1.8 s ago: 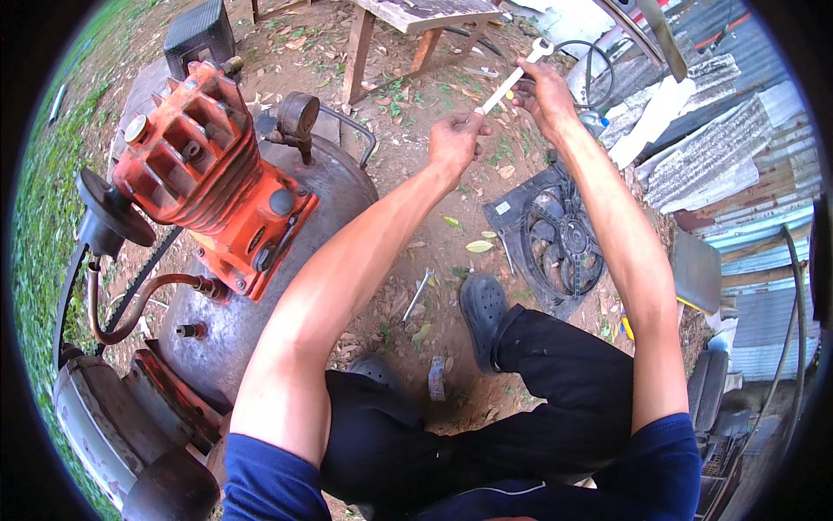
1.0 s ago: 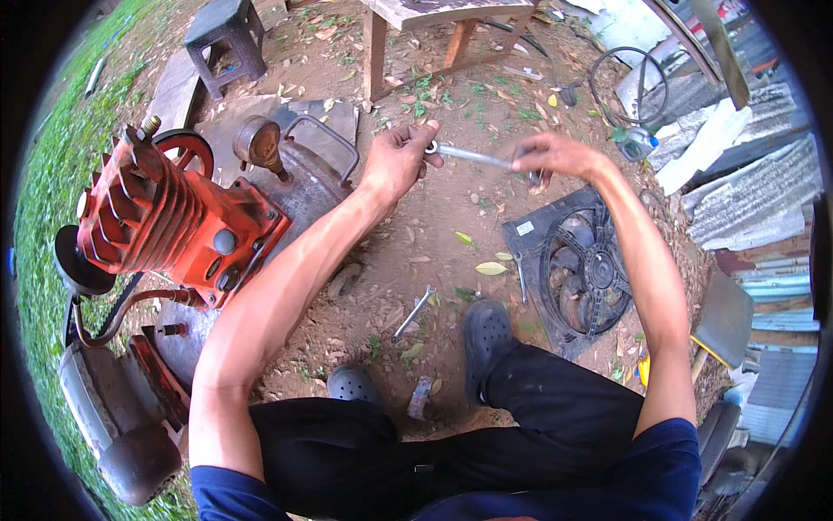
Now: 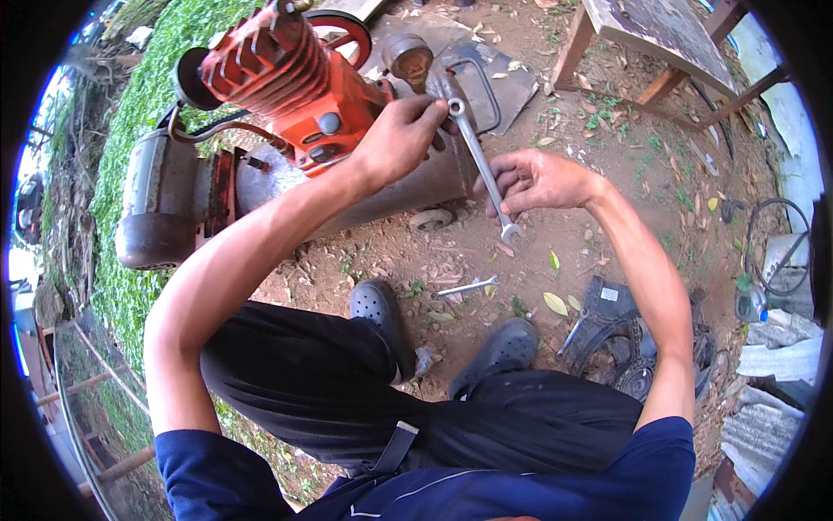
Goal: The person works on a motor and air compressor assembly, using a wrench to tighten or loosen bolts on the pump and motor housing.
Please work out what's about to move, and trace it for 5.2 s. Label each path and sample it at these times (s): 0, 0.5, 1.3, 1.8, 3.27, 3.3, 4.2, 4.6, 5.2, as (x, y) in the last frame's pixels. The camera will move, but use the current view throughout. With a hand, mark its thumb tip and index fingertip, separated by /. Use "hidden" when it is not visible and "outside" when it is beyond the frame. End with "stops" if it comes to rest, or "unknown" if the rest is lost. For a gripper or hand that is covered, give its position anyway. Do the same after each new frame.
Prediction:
large silver combination wrench: (485, 171) (457, 165) (455, 123) (447, 119) (435, 140) (435, 141) (463, 148) (469, 148) (462, 134)
left hand: (448, 103)/(452, 120) (403, 155)/(399, 179) (388, 169)/(373, 169) (378, 176)/(366, 157) (391, 185)/(384, 149) (391, 185)/(385, 149) (446, 164)/(448, 128) (458, 149)/(456, 124) (476, 152)/(482, 106)
right hand: (504, 209)/(480, 190) (480, 177)/(468, 160) (475, 135)/(475, 119) (468, 126)/(468, 112) (452, 154)/(454, 139) (453, 154)/(456, 138) (475, 150)/(489, 117) (494, 161)/(492, 130) (499, 135)/(503, 136)

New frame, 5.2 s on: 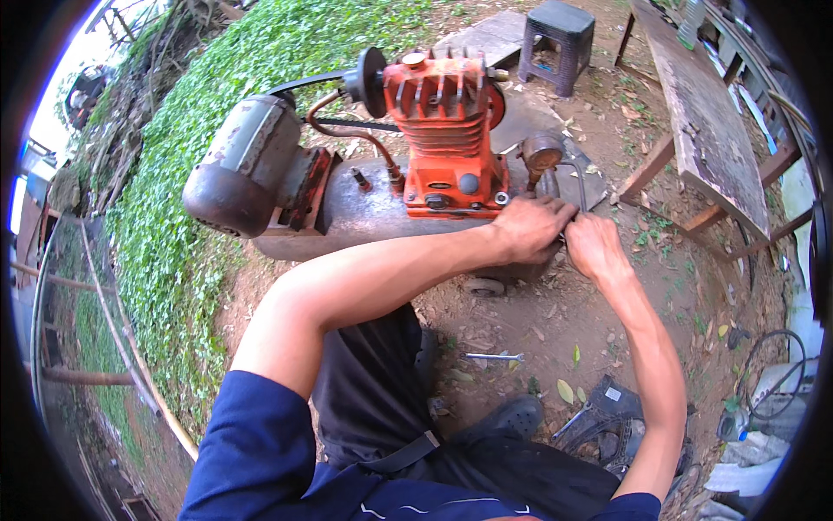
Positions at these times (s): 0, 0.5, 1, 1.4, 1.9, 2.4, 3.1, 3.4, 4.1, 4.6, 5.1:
large silver combination wrench: (544, 225) (547, 219) (541, 189) (553, 192) (555, 231) (522, 253) (493, 255) (487, 253) (508, 255) (555, 203) (553, 220)
left hand: (553, 245)/(570, 208) (541, 260)/(560, 200) (508, 289)/(532, 240) (507, 290)/(525, 249) (486, 266)/(475, 256) (478, 241)/(454, 240) (484, 264)/(468, 234) (488, 260)/(485, 216) (497, 271)/(490, 219) (487, 260)/(474, 234) (469, 203)/(475, 207)
right hand: (574, 236)/(576, 237) (564, 235)/(576, 222) (567, 188)/(571, 170) (573, 198)/(588, 183) (573, 258)/(576, 265) (523, 281)/(520, 276) (487, 281)/(484, 274) (478, 277)/(467, 277) (510, 278)/(499, 289) (584, 227)/(580, 239) (579, 242)/(572, 255)

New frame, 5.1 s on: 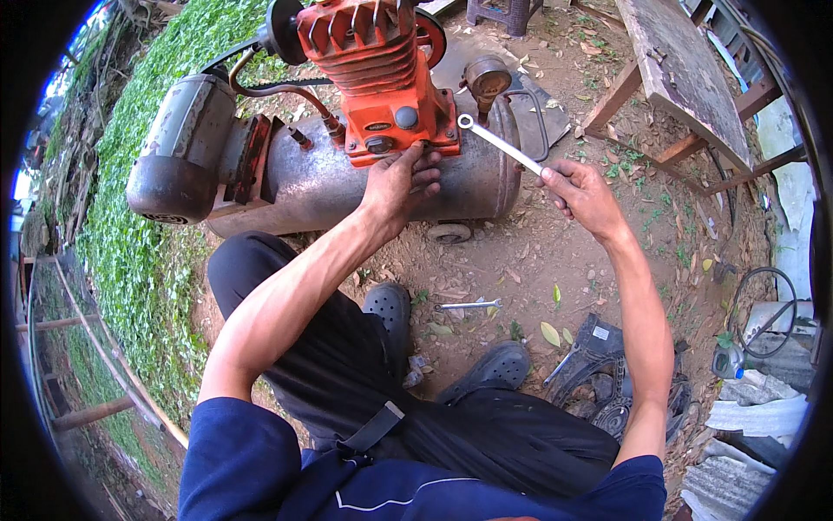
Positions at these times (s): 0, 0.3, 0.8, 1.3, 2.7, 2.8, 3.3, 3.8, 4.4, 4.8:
large silver combination wrench: (512, 151) (504, 156) (484, 191) (504, 148) (506, 152) (514, 160) (495, 239) (502, 293) (588, 334) (571, 346)
left hand: (417, 144)/(426, 148) (418, 142)/(424, 145) (447, 177)/(454, 194) (420, 164)/(431, 168) (411, 146)/(424, 150) (416, 144)/(428, 149) (425, 148)/(432, 153) (450, 171)/(454, 184) (496, 232)/(497, 246) (489, 228)/(490, 244)
right hand: (543, 172)/(538, 187) (531, 180)/(523, 194) (482, 227)/(475, 222) (475, 150)/(468, 150) (488, 151)/(473, 160) (490, 162)/(479, 171) (486, 261)/(484, 264) (508, 297)/(508, 294) (573, 339)/(583, 352) (565, 350)/(576, 353)

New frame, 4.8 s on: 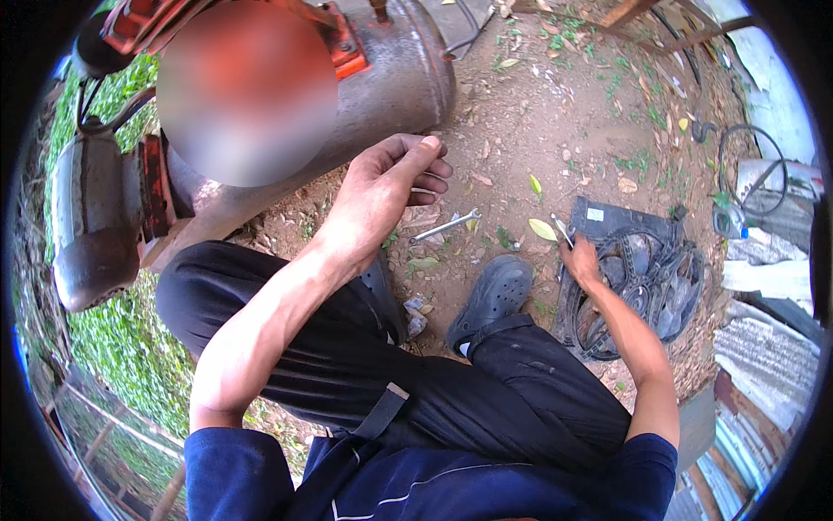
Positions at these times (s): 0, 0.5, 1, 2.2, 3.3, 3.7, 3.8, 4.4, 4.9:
large silver combination wrench: (566, 236) (470, 101) (400, 81) (398, 26) (393, 9) (392, 15) (389, 16) (448, 69) (485, 187)
medium silver combination wrench: (565, 266) (455, 111) (374, 101) (336, 53) (347, 45) (349, 45) (348, 45) (419, 86) (477, 202)
left hand: (431, 139)/(439, 157) (362, 98)/(369, 101) (341, 82)/(355, 87) (316, 80)/(333, 77) (313, 77)/(330, 79) (312, 79)/(332, 81) (310, 80)/(331, 81) (354, 87)/(368, 99) (402, 199)/(387, 170)
right hand: (561, 241)/(573, 241) (464, 126)/(466, 110) (395, 105)/(402, 105) (401, 40)/(403, 21) (391, 36)/outside (396, 36)/(410, 1) (394, 36)/(410, 1) (445, 94)/(459, 85) (487, 195)/(491, 190)

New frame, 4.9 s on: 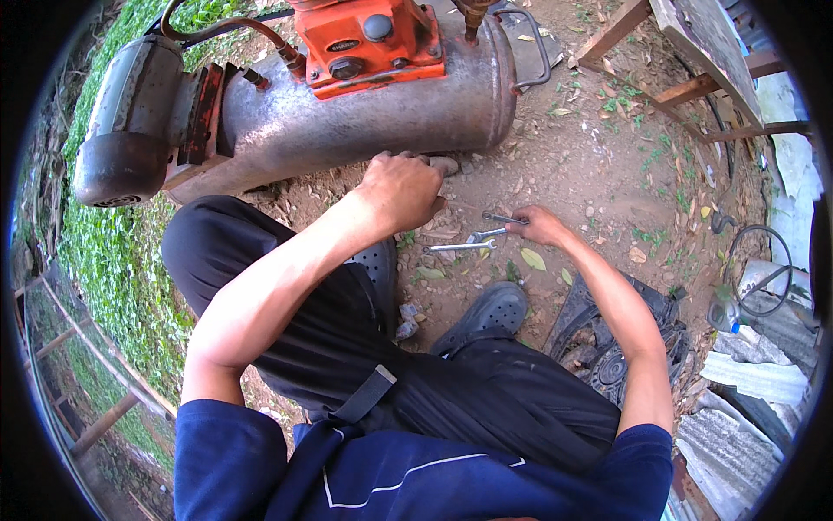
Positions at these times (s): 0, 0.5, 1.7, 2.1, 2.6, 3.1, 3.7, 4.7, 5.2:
large silver combination wrench: (509, 220) (505, 174) (455, 124) (436, 128) (484, 100) (505, 39) (502, 110) (434, 120) (475, 114)
left hand: (437, 205)/(430, 175) (446, 188)/(443, 163) (417, 137)/(423, 66) (407, 128)/(429, 57) (400, 111)/(431, 62) (404, 124)/(433, 71) (419, 121)/(430, 71) (409, 116)/(409, 72) (426, 118)/(427, 52)
right hand: (509, 227)/(513, 225) (509, 181)/(511, 177) (453, 120)/(449, 96) (434, 123)/(441, 94) (504, 139)/(499, 123) (570, 31)/(558, 30) (557, 156)/(548, 138) (436, 201)/(424, 173) (494, 166)/(481, 157)

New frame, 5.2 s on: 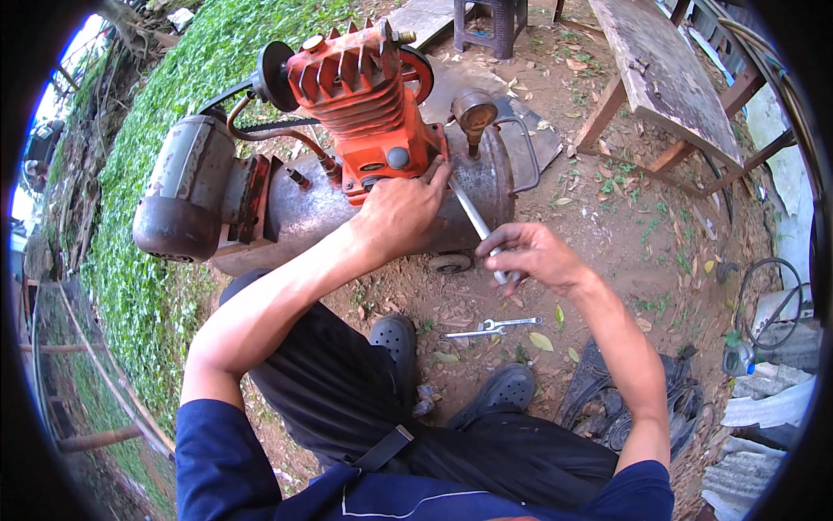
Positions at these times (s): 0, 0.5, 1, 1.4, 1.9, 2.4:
large silver combination wrench: (475, 220) (493, 150) (510, 164) (486, 199) (463, 225) (453, 208)
left hand: (437, 224)/(437, 166) (442, 235)/(444, 177) (431, 240)/(414, 203) (432, 220)/(422, 162) (429, 218)/(438, 158) (420, 213)/(433, 160)
right hand: (491, 263)/(482, 256) (538, 136)/(533, 130) (571, 150)/(563, 141) (527, 229)/(536, 225) (464, 260)/(463, 237) (454, 235)/(466, 192)

